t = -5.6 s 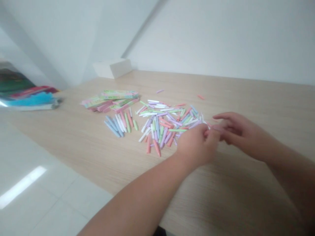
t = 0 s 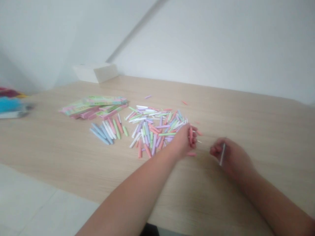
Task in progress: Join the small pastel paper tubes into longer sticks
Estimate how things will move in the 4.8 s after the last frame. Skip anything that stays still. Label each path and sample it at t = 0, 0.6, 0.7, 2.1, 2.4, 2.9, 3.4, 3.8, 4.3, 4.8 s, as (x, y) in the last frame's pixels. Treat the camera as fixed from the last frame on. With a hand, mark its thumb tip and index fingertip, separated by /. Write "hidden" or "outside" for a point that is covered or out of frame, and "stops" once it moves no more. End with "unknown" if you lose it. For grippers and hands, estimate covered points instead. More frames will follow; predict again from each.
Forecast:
thin white refill stick: (222, 154) (213, 170) (213, 170) (211, 165) (213, 164) (213, 164) (216, 142) (219, 141) (219, 142) (213, 145)
pink tube with clip end: (191, 154) (191, 154) (191, 154) (191, 154) (191, 154) (191, 154) (199, 145) (200, 143) (201, 144) (203, 145)
coral short tube: (191, 135) (192, 137) (193, 138) (200, 141) (197, 132) stops
left hand: (194, 127)/(198, 131) (199, 130)/(195, 129) (199, 130)/(196, 131) (203, 132)/(201, 133) (192, 123)/(192, 123) (193, 149)/(187, 146) (202, 145)/(198, 148) (205, 143)/(203, 146) (204, 145)/(203, 147) (207, 145)/(207, 149)
right hand: (219, 139)/(216, 151) (201, 152)/(200, 163) (200, 152)/(199, 163) (202, 147)/(199, 157) (203, 147)/(201, 158) (203, 147)/(202, 157) (231, 138)/(221, 140) (236, 138)/(226, 139) (235, 139)/(224, 140) (221, 143)/(210, 142)

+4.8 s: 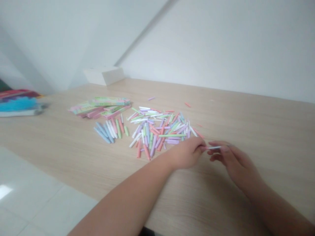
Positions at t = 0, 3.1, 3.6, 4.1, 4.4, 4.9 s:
thin white refill stick: (213, 148) (209, 135) (205, 144) (204, 144) (204, 144) (204, 146)
pink tapered tube: hidden (210, 129) (226, 145) (225, 145) (226, 145) (220, 148)
left hand: (207, 148)/(207, 153) (202, 136)/(202, 144) (199, 142)/(191, 147) (199, 142)/(191, 147) (199, 142)/(191, 147) (201, 146)/(191, 149)
right hand: (222, 146)/(211, 145) (208, 130)/(204, 130) (227, 145)/(227, 144) (226, 146)/(225, 145) (227, 145)/(227, 144) (220, 148)/(219, 146)

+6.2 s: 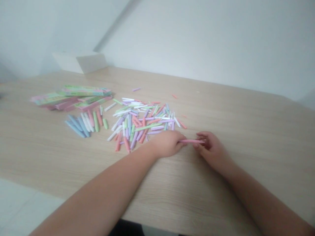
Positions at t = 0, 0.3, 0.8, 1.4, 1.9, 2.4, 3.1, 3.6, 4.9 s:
pink tube with clip end: (182, 141) (183, 141) (184, 142) (180, 130) (181, 129) (181, 134) (181, 137) (182, 139) (183, 139)
left hand: (188, 143)/(185, 144) (188, 144)/(184, 145) (187, 144)/(185, 145) (177, 121)/(183, 128) (175, 122)/(184, 125) (185, 129)/(182, 136) (185, 136)/(185, 139) (185, 141)/(186, 141) (184, 139)/(186, 140)
right hand: (194, 143)/(197, 136) (197, 142)/(198, 149) (198, 142)/(200, 150) (198, 143)/(199, 144) (196, 143)/(197, 146) (199, 141)/(199, 143) (200, 145)/(198, 145) (200, 145)/(202, 158) (199, 147)/(202, 154)

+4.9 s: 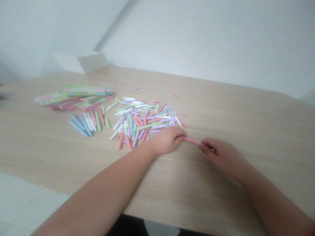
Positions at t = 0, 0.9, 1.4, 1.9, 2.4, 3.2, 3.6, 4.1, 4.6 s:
pink tapered tube: (197, 143) (199, 145) (197, 144) (204, 142) (203, 144) (199, 144) (201, 144) (202, 143) (203, 140)
right hand: (200, 145)/(203, 152) (197, 146)/(197, 148) (195, 146)/(198, 151) (205, 145)/(203, 143) (202, 145)/(204, 148) (195, 145)/(194, 145) (198, 145)/(195, 145) (201, 145)/(199, 145) (205, 144)/(203, 142)

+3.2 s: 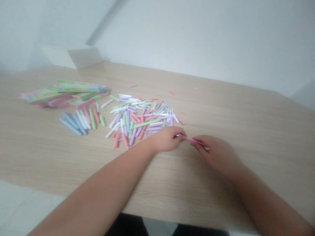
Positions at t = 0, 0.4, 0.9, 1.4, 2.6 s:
pink tube with clip end: (182, 136) (182, 136) (183, 136) (183, 135) (178, 125)
pink tapered tube: (197, 141) (198, 141) (200, 140) (201, 138) (184, 140)
left hand: (184, 138)/(186, 140) (184, 137)/(185, 139) (184, 137)/(184, 139) (183, 134)/(182, 137) (176, 115)/(174, 107)
right hand: (193, 142)/(191, 143) (195, 143)/(193, 142) (199, 142)/(196, 142) (203, 141)/(201, 139) (186, 151)/(185, 150)

